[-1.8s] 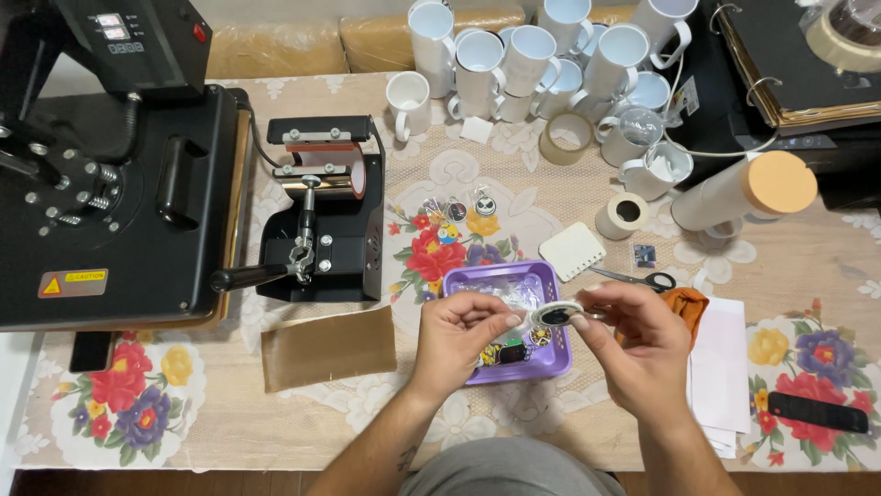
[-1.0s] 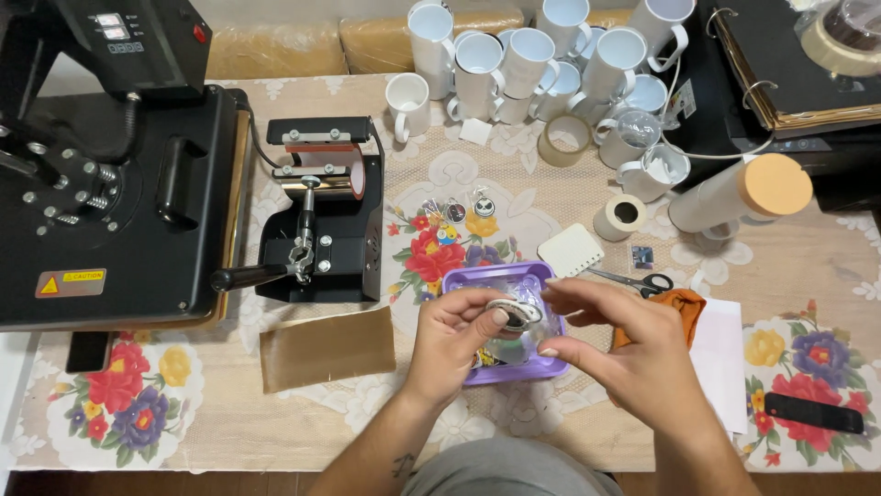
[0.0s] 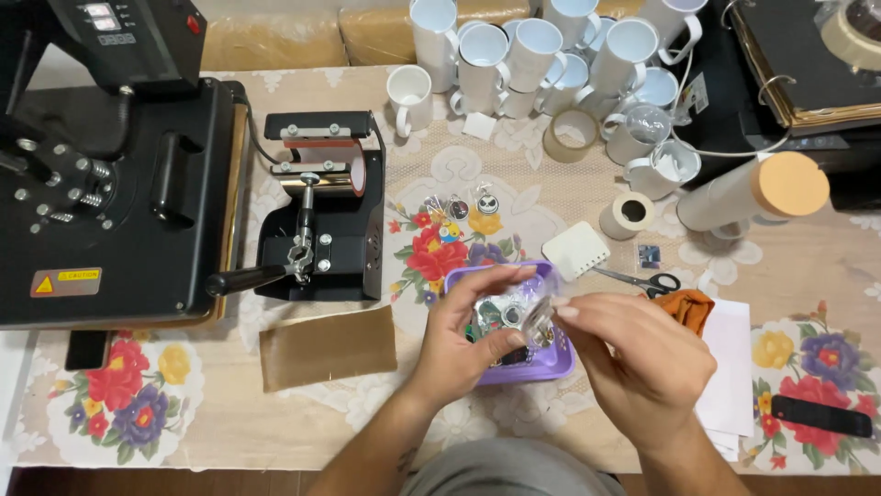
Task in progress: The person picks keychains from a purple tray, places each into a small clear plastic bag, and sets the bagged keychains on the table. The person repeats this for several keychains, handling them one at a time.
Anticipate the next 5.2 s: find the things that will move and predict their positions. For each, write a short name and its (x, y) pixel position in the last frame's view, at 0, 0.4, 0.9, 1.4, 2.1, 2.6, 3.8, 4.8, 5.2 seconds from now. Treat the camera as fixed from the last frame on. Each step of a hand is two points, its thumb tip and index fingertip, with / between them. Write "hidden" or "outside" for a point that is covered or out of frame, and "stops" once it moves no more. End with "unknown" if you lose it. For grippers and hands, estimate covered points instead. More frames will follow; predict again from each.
round black-and-white keychain: (537, 325) hidden hidden hidden (542, 262) (498, 229) stops
small clear plastic bag: (535, 311) (535, 308) (523, 290) (536, 295) (543, 254) (498, 227) stops
dark rectangular keychain: hidden hidden hidden hidden hidden hidden hidden (504, 312) (544, 306)
left hand: (526, 337)/(516, 271) (530, 318)/(530, 296) (532, 309)/(524, 259) (533, 288)/(540, 271) (538, 275)/(530, 236) (493, 230)/(492, 220) (473, 319)/(465, 276) (451, 294)/(445, 275) (467, 290)/(468, 281)
right hand: (566, 320)/(566, 317) (577, 307)/(548, 302) (581, 303)/(544, 292) (533, 312)/(533, 295) (555, 237)/(565, 212) (525, 346)/(518, 326) (525, 324)/(513, 319) (494, 319)/(498, 312) (549, 305)/(550, 273)

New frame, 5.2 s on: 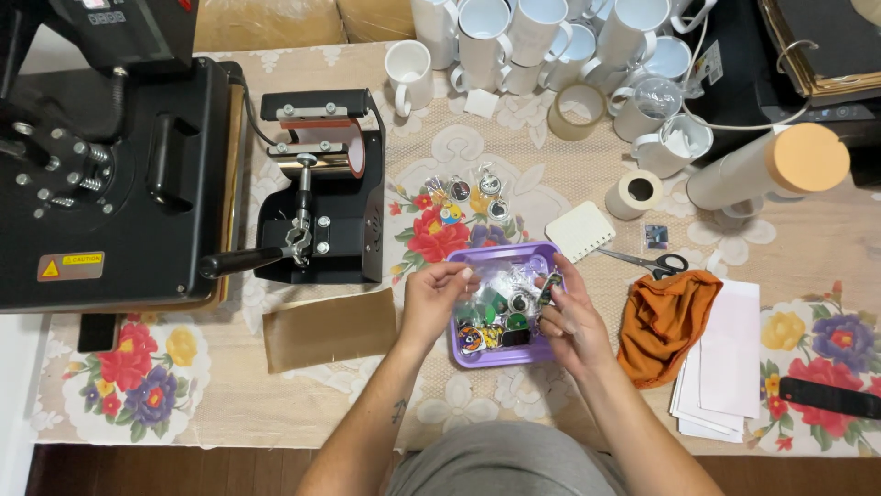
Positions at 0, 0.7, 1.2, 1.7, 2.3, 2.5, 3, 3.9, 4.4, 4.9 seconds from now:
dark rectangular keychain: (548, 288) (552, 287) (579, 249) (580, 268) (542, 317) (580, 273) (577, 249) (557, 275) (570, 272) (577, 334)
small clear plastic bag: (485, 284) (517, 298) (545, 294) (522, 273) (511, 279) (511, 270) (496, 266) (514, 278) (533, 282) (538, 311)
left hand: (469, 273)/(470, 263) (505, 288)/(510, 279) (573, 323)/(567, 288) (502, 264)/(502, 257) (492, 261)/(486, 258) (479, 264)/(480, 263) (474, 282)/(480, 277) (524, 275)/(524, 254) (520, 279)/(521, 271) (528, 310)/(527, 310)
right hand: (553, 287)/(554, 255) (565, 289)/(573, 266) (588, 252)/(600, 246) (593, 271)/(603, 263) (535, 279)/(527, 280) (538, 259)/(541, 254) (534, 249)/(543, 255) (525, 278)/(519, 270) (562, 291)/(565, 256) (606, 343)/(597, 322)

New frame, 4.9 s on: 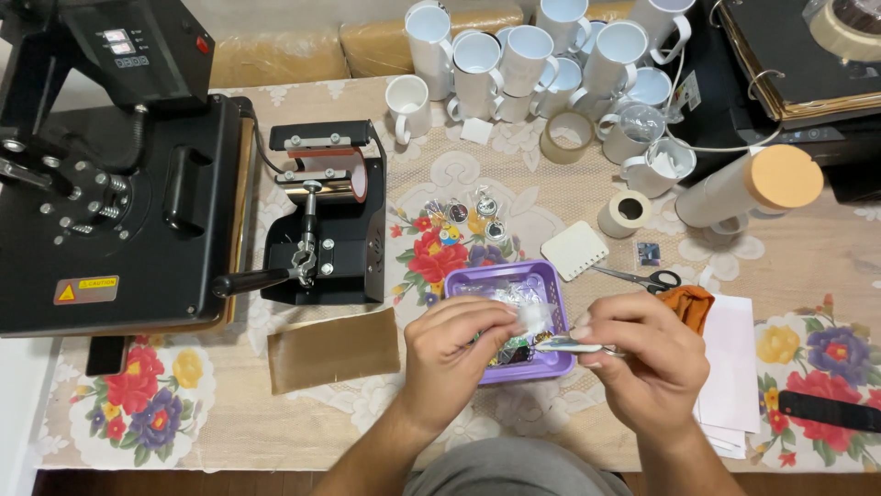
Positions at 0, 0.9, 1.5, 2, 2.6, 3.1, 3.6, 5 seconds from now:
dark rectangular keychain: (567, 346) (517, 324) (518, 330) (497, 321) (503, 264) (503, 251) (495, 244) (495, 244)
small clear plastic bag: (530, 325) (518, 319) (518, 324) (500, 310) (510, 253) (504, 240) (495, 239) (495, 239)
green rectangular keychain: hidden hidden hidden hidden (488, 311) (488, 311) (489, 312) (517, 298)
left hand: (517, 322)/(516, 322) (507, 312)/(518, 298) (518, 325)/(522, 297) (495, 297)/(504, 285) (441, 262)/(455, 247) (433, 304)/(442, 304) (478, 359)/(491, 337) (453, 303)/(460, 293)
right hand: (589, 351)/(582, 332) (533, 325)/(534, 314) (526, 306)/(537, 308) (516, 303)/(507, 293) (538, 244)/(533, 229) (519, 216)/(513, 200) (513, 346)/(498, 322) (512, 310)/(524, 268)

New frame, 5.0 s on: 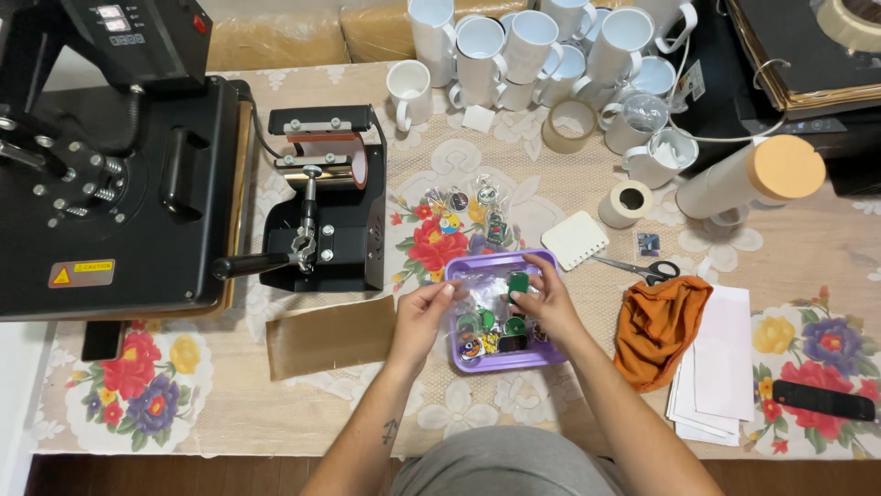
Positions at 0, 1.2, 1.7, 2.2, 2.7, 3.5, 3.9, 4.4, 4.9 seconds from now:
green rectangular keychain: (519, 282) (563, 272) (548, 304) (538, 305) (550, 306) (577, 307) (608, 341) (615, 361) (612, 369)
round green keychain: hidden hidden hidden hidden hidden (555, 274) (545, 319) (545, 332) (544, 343)
small clear plastic bag: (475, 292) (508, 276) (483, 254) (492, 284) (486, 287) (501, 288) (519, 307) (530, 321) (531, 326)
left hand: (455, 288)/(462, 278) (512, 309)/(504, 272) (470, 258)/(468, 253) (478, 273)/(479, 260) (468, 276)/(472, 256) (488, 277)/(492, 270) (509, 311)/(510, 298) (518, 326)/(524, 313) (520, 334)/(528, 324)
right hand: (513, 296)/(525, 254) (528, 260)/(533, 267) (523, 295)/(521, 299) (516, 297)/(516, 277) (479, 323)/(497, 306) (567, 273)/(563, 258) (564, 325)/(573, 315) (566, 340)/(570, 328) (563, 353)/(570, 340)

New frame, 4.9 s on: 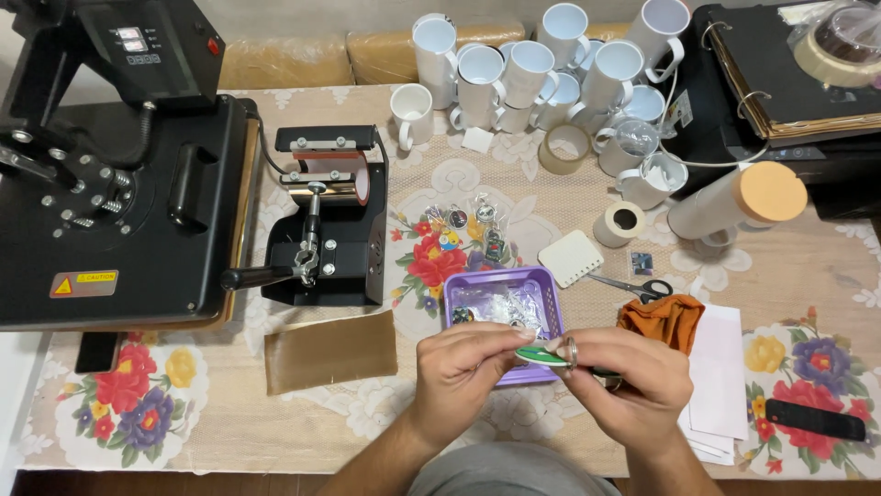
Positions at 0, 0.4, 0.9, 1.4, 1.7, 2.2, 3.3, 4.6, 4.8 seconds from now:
green rectangular keychain: (608, 378) (596, 364) hidden hidden hidden hidden (595, 264) (564, 304) (561, 308)
round green keychain: (542, 357) (541, 349) (549, 338) (611, 390) (591, 404) (540, 376) (505, 256) (486, 235) (486, 235)
small clear plastic bag: (530, 340) (532, 349) (535, 346) (548, 360) (549, 374) (536, 380) (504, 245) (487, 225) (487, 225)
left hand: (519, 348)/(527, 338) (527, 356)/(529, 340) (523, 347)/(533, 329) (527, 365)/(525, 354) (538, 391)/(535, 373) (545, 382)/(544, 362) (500, 232)/(499, 223) (466, 316)/(466, 307) (493, 310)/(478, 285)
right hand: (561, 366)/(568, 354) (559, 355)/(561, 339) (567, 341)/(572, 329) (629, 397)/(646, 382) (605, 410)/(618, 396) (562, 407)/(559, 376) (551, 245)/(569, 221) (516, 303)/(514, 300) (530, 297)/(525, 295)

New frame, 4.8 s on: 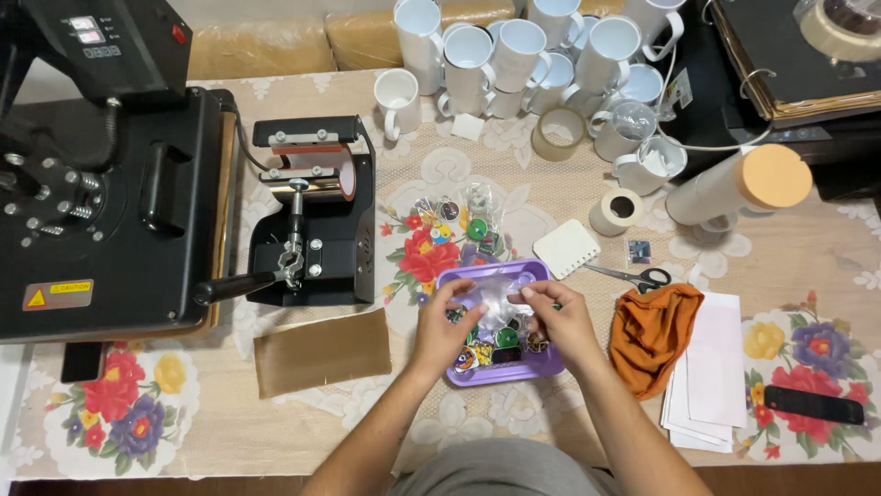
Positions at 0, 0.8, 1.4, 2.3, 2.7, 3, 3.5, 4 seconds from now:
green rectangular keychain: (556, 304) (562, 328) (534, 347) (569, 329) (575, 330) (565, 320) (562, 297) (548, 330)
small clear plastic bag: (494, 295) (511, 293) (476, 267) (519, 310) (523, 315) (533, 330) (528, 329) (527, 339)
left hand: (486, 310)/(470, 284) (492, 305)/(473, 287) (467, 274)/(463, 275) (516, 307)/(519, 303) (521, 318)/(516, 312) (529, 333)/(523, 328) stops
right hand: (524, 294)/(519, 291) (555, 284)/(550, 282) (526, 307)/(526, 307) (524, 315)/(529, 312) (534, 318)/(537, 301) (570, 307)/(572, 277) (574, 287)/(563, 272) (578, 342)/(570, 327)

